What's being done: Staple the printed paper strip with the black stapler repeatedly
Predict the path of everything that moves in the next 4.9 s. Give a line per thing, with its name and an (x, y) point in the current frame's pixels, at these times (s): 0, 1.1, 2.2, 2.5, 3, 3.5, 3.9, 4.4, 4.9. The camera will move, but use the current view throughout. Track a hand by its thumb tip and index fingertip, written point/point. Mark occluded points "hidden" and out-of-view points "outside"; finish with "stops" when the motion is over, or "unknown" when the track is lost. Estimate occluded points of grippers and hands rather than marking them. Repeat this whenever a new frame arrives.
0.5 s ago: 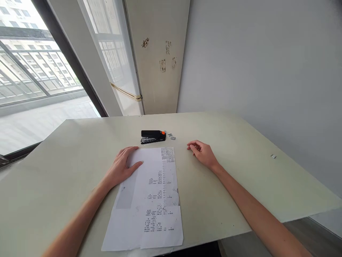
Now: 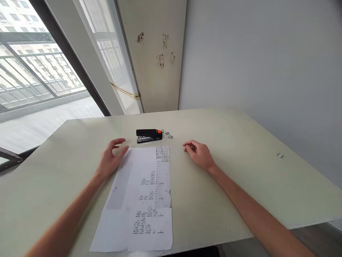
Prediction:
black stapler with orange button: (149, 135) (149, 135) (196, 154) (195, 154) (192, 155) (193, 155) (196, 154) stops
small strip of staples: hidden hidden (161, 133) (161, 133) (161, 133) (161, 133) (161, 133) (158, 135) (169, 149)
left hand: (129, 146)/(125, 140) (146, 135)/(143, 132) (194, 152)/(190, 150) (193, 159)/(189, 148) (175, 160)/(171, 152) (183, 159)/(177, 159) (170, 146)/(168, 144) (160, 136)/(156, 137) (169, 148)/(166, 151)
right hand: (187, 147)/(183, 148) (188, 147)/(184, 148) (201, 135)/(197, 136) (199, 137)/(196, 138) (200, 137)/(195, 139) (193, 144)/(202, 154) (197, 141)/(205, 151) (198, 140)/(202, 150) (198, 142)/(201, 152)

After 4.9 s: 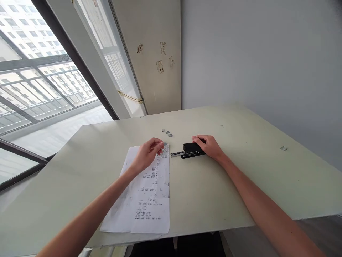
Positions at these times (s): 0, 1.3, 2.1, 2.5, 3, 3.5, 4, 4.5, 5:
small strip of staples: (165, 144) (175, 148) (174, 152) (174, 153) stops
left hand: (164, 144)/(164, 147) (178, 150)/(173, 153) (173, 148)/(172, 150) (176, 150)/(176, 149) (173, 146)/(172, 149) (176, 154)/(177, 153) (176, 154)/(178, 153) (175, 154)/(177, 153) (172, 156)/(174, 154)

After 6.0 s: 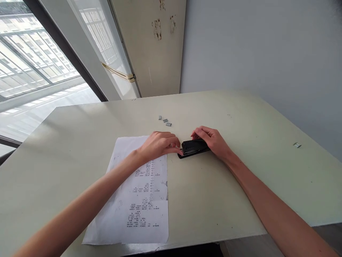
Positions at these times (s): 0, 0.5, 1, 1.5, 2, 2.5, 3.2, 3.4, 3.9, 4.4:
black stapler with orange button: (194, 148) (193, 150) (193, 153) (193, 155) (191, 159) stops
printed white paper: (134, 188) (135, 199) (143, 215) (153, 211) (156, 211) (159, 212) stops
left hand: (184, 151)/(176, 148) (147, 139)/(141, 145) (155, 154)/(151, 151) (173, 191)/(178, 170) unknown
right hand: (194, 129)/(193, 139) (192, 137)/(193, 147) (189, 143)/(189, 144) (176, 136)/(176, 141) (175, 144)/(173, 142) (176, 144)/(175, 142) stops

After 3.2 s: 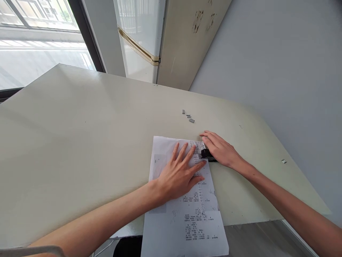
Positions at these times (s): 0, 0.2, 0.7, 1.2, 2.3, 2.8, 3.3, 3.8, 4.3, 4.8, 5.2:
black stapler with orange button: (209, 155) (209, 155) (213, 155) (212, 155) (206, 152) (209, 153) (213, 154) (209, 143) (209, 143) (209, 139) (199, 139)
printed white paper: (183, 196) (183, 195) (183, 194) (183, 195) (181, 192) (180, 194) (162, 203) (164, 202) (211, 216) (257, 180) (246, 167)
left hand: (204, 178)/(207, 162) (204, 178)/(206, 162) (204, 179)/(206, 162) (204, 178)/(205, 162) (204, 178)/(207, 163) (198, 179)/(203, 163) (177, 180)/(185, 162) (152, 152)/(138, 146) (183, 148)/(164, 156) (229, 144)/(227, 131) (215, 140)/(210, 135)
right hand: (204, 137)/(198, 137) (204, 137)/(198, 137) (207, 136)/(199, 138) (206, 136)/(199, 138) (204, 138)/(198, 133) (205, 136)/(198, 133) (221, 161)/(215, 149) (230, 161)/(229, 146) (243, 196)/(224, 180) (288, 162)/(281, 158) (248, 166)/(247, 153)

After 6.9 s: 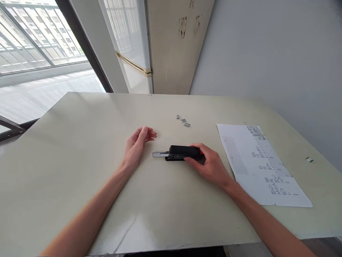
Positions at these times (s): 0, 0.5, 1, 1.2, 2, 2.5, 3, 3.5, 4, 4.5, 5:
black stapler with orange button: (184, 153) (192, 158) (195, 161) (199, 158) (191, 148) (186, 142) (186, 142) (186, 142) (186, 142) (174, 124) (165, 117)
printed white paper: (258, 163) (258, 163) (258, 163) (258, 163) (258, 163) (258, 163) (258, 163) (258, 163) (258, 163) (251, 159) (212, 188)
small strip of staples: (157, 155) hidden hidden hidden hidden (169, 171) (255, 158) (277, 159) (295, 160) stops
left hand: (148, 127)/(153, 132) (153, 131)/(168, 134) (151, 135)/(156, 137) (155, 137)/(162, 139) (160, 142)/(165, 143) (165, 147)/(182, 149) (165, 145)/(176, 148) (163, 142)/(169, 143) (185, 150)/(176, 131) (176, 129)/(167, 117) (159, 124)/(149, 113)
right hand: (187, 156)/(187, 150) (191, 148)/(184, 155) (191, 151)/(187, 162) (195, 149)/(192, 162) (190, 152)/(192, 144) (173, 175)/(173, 163) (257, 164)/(254, 159) (284, 158)/(283, 148) (261, 160)/(256, 148) (257, 162)/(253, 148) (216, 187)/(219, 166)

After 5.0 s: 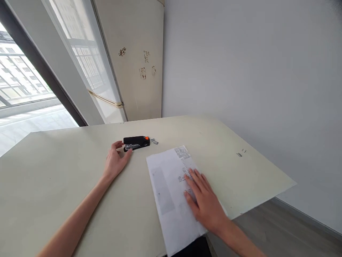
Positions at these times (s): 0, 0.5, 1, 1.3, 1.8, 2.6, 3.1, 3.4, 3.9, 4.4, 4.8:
black stapler with orange button: (137, 143) (134, 145) (134, 147) (135, 146) (135, 146) (162, 162) (191, 180) (193, 178) (194, 176) (191, 179) (191, 179)
printed white paper: (179, 195) (135, 204) (130, 201) stops
left hand: (132, 150)/(122, 142) (120, 171)/(118, 159) (111, 166)/(111, 161) (107, 165)/(108, 161) (106, 164)/(105, 159) (105, 167)/(108, 164) (168, 185)/(168, 178) (181, 184)/(177, 179) (181, 182)/(175, 184) (167, 188)/(164, 188) (152, 148)/(151, 146)
right hand: (185, 194)/(183, 174) (161, 161)/(160, 154) (143, 150)/(142, 141) (148, 148)/(147, 139) (149, 148)/(148, 140) (165, 163)/(166, 157) (193, 181)/(190, 176) (207, 170)/(198, 167) (206, 168)/(199, 166) (205, 171)/(198, 170) (205, 172)/(197, 169)

